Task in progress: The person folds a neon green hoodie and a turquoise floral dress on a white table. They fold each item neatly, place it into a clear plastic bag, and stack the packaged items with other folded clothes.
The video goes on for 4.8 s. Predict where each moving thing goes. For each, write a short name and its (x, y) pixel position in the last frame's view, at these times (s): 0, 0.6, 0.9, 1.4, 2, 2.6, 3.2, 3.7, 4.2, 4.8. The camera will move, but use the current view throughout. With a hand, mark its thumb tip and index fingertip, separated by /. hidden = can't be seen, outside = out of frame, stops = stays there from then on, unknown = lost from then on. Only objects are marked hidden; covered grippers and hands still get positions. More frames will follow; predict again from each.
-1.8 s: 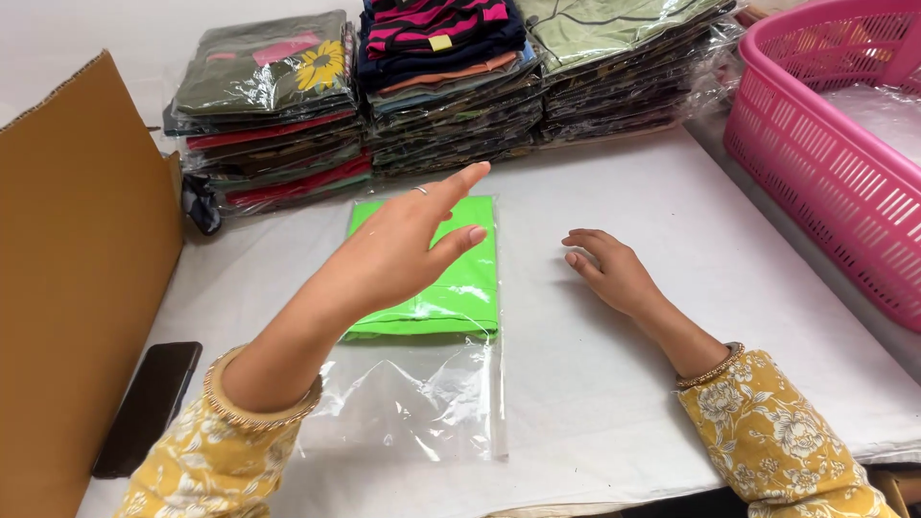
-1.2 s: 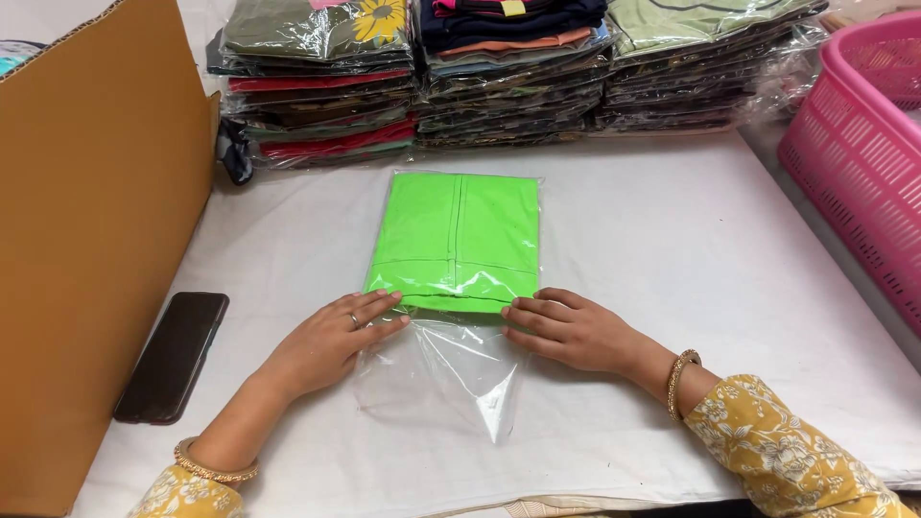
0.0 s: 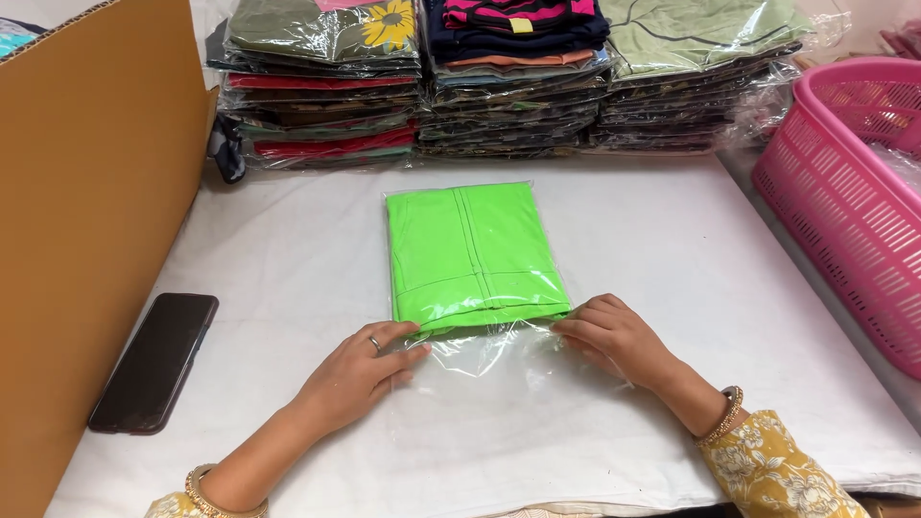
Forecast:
neon green garment in clear plastic bag: (473, 259) (482, 259) (487, 275) (488, 291) (494, 275) (495, 261) (493, 275) (502, 286) (543, 129) outside
left hand: (409, 383)/(429, 348) (403, 337)/(412, 335) (407, 338)/(408, 336) (411, 304)/(408, 323) (396, 291)/(392, 304) (506, 318)/(507, 273) (450, 281)/(440, 240) (429, 263)/(410, 224) (455, 272)/(471, 267) (474, 337)/(489, 320)
right hand: (572, 344)/(557, 329) (593, 344)/(576, 334) (582, 319)/(575, 325) (568, 306)/(567, 316) (548, 253)/(553, 260) (545, 262)/(555, 264) (509, 358)/(482, 309) (501, 358)/(485, 301) (596, 161)/(604, 131) outside/(381, 12)

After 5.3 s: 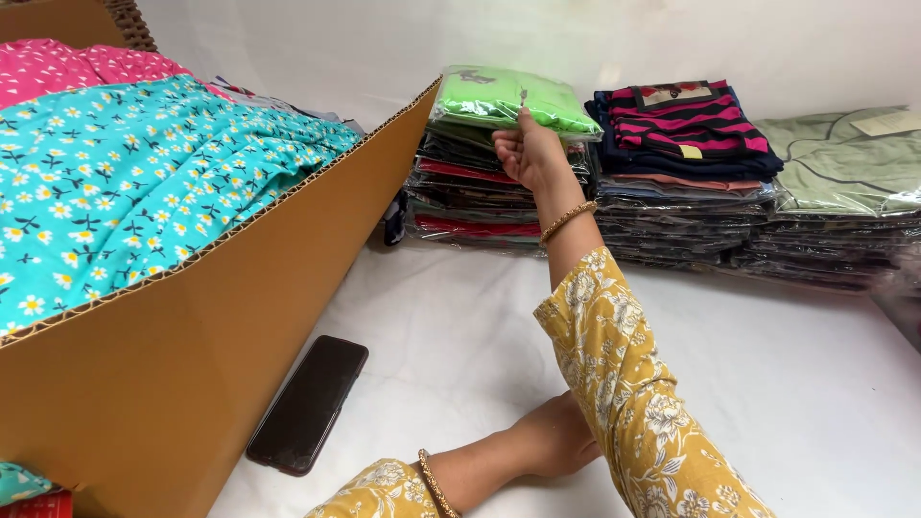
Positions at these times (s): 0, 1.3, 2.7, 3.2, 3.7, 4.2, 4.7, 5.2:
neon green garment in clear plastic bag: (511, 101) (498, 93) (494, 109) stops
turquoise floral garment: (144, 187) (144, 187) hidden (493, 67) (513, 300) (691, 381) (685, 367) (702, 370)
left hand: (610, 440)/(621, 422) (492, 207)/(511, 155) unknown
right hand: (525, 108)/(503, 129) (573, 132)/(569, 110) (716, 492)/(698, 476) (700, 458)/(683, 409) (752, 480)/(728, 421) outside (718, 423)/(703, 375) outside

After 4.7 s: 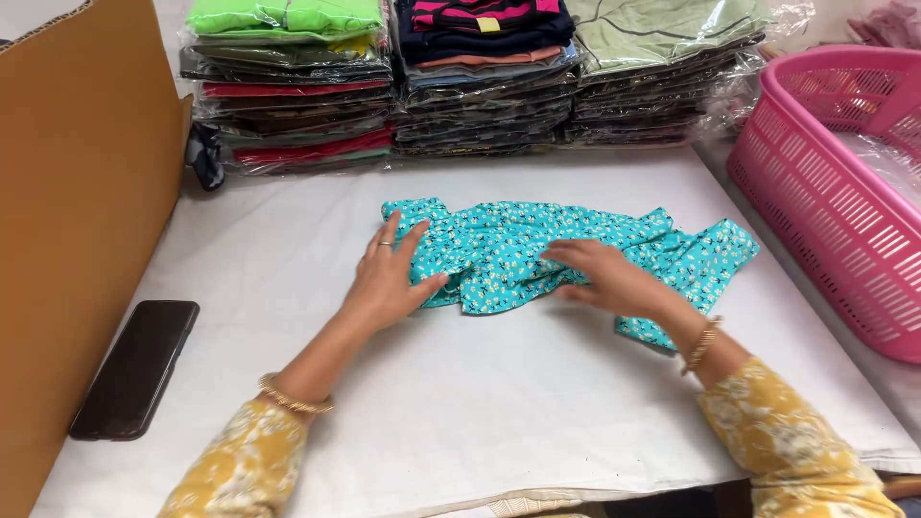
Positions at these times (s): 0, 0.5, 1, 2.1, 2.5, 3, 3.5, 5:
turquoise floral garment: (540, 252) (551, 251) (507, 259) (468, 247) (424, 262) (445, 264) (435, 265) (492, 194)
left hand: (442, 282)/(427, 223) (305, 296)/(293, 280) (313, 277)/(293, 239) (240, 248)/(249, 224) (183, 260)/(193, 239) (214, 286)/(210, 248) (202, 272)/(197, 232) (199, 131)/(198, 126)
right hand: (558, 295)/(543, 255) (808, 189)/(813, 182) (490, 281)/(484, 258) (469, 273)/(450, 252) (677, 255)/(671, 218) (751, 246)/(752, 219) (703, 249)/(699, 224) (791, 164)/(788, 145)

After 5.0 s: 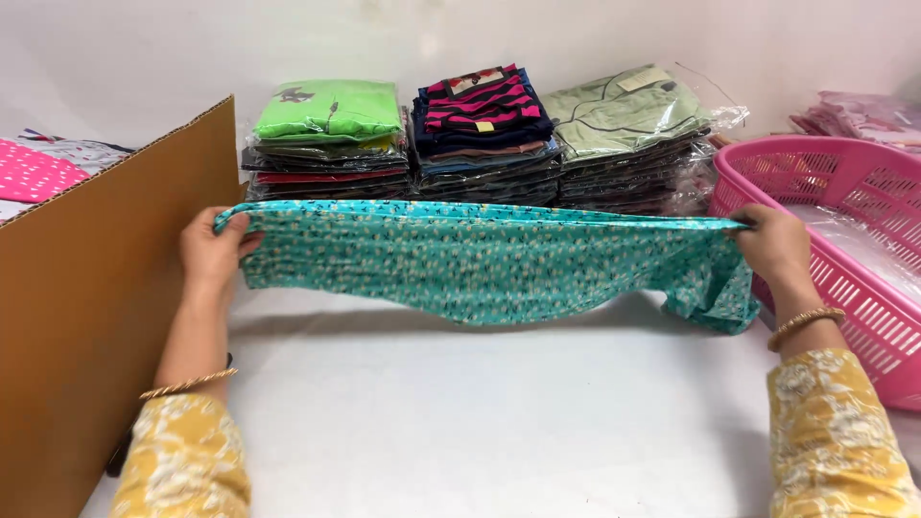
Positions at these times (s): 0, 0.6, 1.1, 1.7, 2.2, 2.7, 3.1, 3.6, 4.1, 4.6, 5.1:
turquoise floral garment: (489, 262) (490, 334) (485, 332) (471, 326) (421, 334) (419, 328) (403, 333) (477, 322) (470, 333) (457, 340) (491, 325)
left hand: (244, 216)/(244, 212) (235, 390)/(248, 375) (430, 351)/(436, 319) (491, 355)/(491, 319) (374, 298)/(388, 294) (382, 313)/(384, 287) (515, 329)/(519, 276) (495, 363)/(499, 327) (588, 347)/(592, 317) (610, 343)/(614, 315) (625, 333)/(617, 299)
right hand: (737, 229)/(733, 214) (719, 353)/(703, 336) (706, 348)/(690, 331) (696, 246)/(694, 230) (579, 319)/(560, 319) (587, 288)/(588, 270) (511, 311)/(514, 257) (781, 219)/(794, 214) (788, 236)/(783, 216) (748, 283)/(747, 282) (852, 177)/(837, 187)

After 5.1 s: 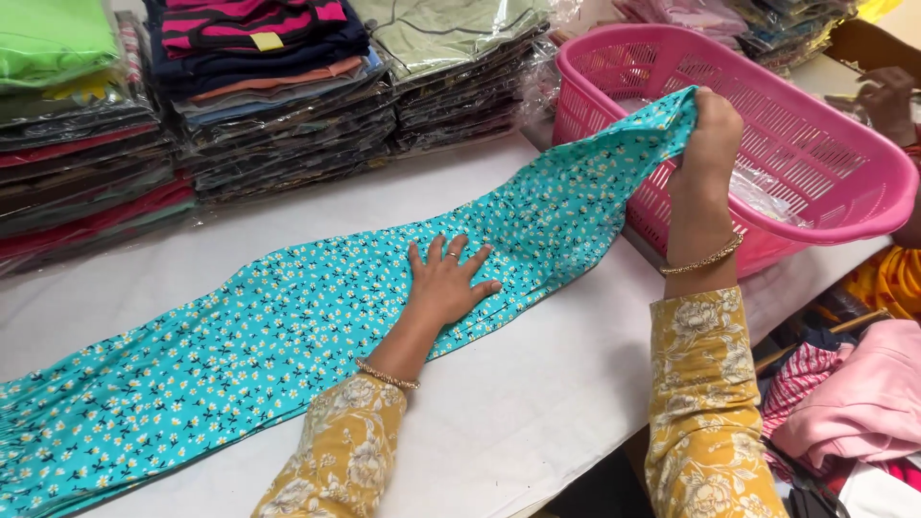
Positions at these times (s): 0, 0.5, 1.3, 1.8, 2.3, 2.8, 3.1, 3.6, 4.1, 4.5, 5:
turquoise floral garment: (353, 309) (308, 327) (303, 326) (302, 329) (307, 333) (245, 364) (236, 368) (239, 374) (370, 300) (367, 297) (385, 311)
left hand: (501, 285)/(488, 247) (237, 288)/(279, 283) (283, 344)/(270, 302) (287, 343)/(269, 300) (282, 340)/(256, 291) (233, 322)/(239, 301) (242, 326)/(242, 298) (297, 359)/(309, 312) (359, 379)/(359, 324) (482, 328)/(483, 303) (509, 305)/(510, 300)
right hand: (696, 85)/(683, 99) (497, 178)/(477, 167) (580, 172)/(573, 175) (546, 185)/(559, 179) (634, 159)/(641, 163) (295, 349)/(281, 325) (284, 312)/(291, 309) (447, 221)/(443, 209) (690, 128)/(696, 108) (681, 128)/(687, 115) (673, 133)/(680, 122)

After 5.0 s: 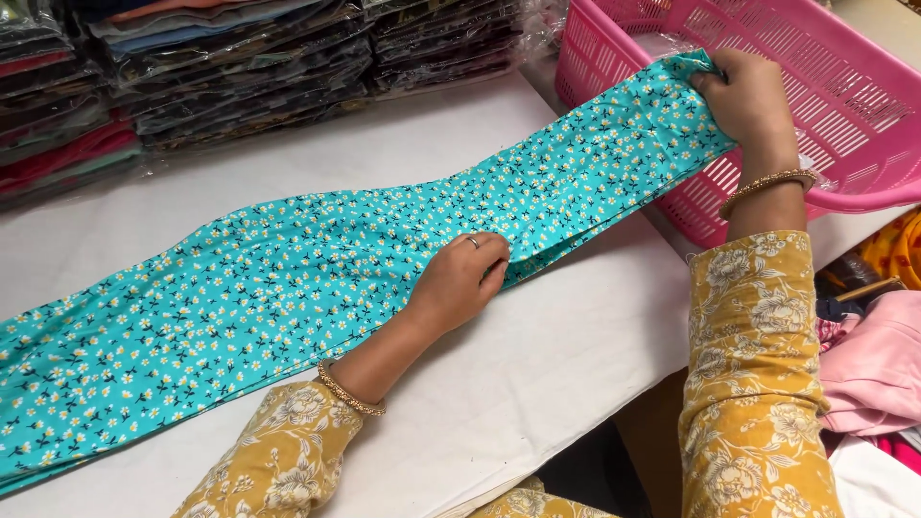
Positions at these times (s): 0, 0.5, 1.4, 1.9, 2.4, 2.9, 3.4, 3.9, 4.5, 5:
turquoise floral garment: (367, 266) (359, 265) (326, 266) (346, 264) (322, 275) (230, 307) (242, 311) (230, 317) (249, 302) (359, 265)
left hand: (499, 263)/(500, 258) (544, 324)/(559, 288) (379, 353)/(377, 324) (393, 355)/(402, 306) (231, 427)/(221, 393) (255, 301)/(221, 246) (235, 307)/(239, 269) (277, 316)/(252, 265) (251, 303)/(216, 263) outside
right hand: (693, 76)/(702, 64) (697, 71)/(707, 57) (696, 81)/(703, 70) (684, 64)/(692, 44) (605, 72)/(615, 65) (371, 163)/(358, 149) (453, 189)/(451, 184) (395, 238)/(382, 203) (459, 217)/(482, 211) (556, 147)/(564, 129)

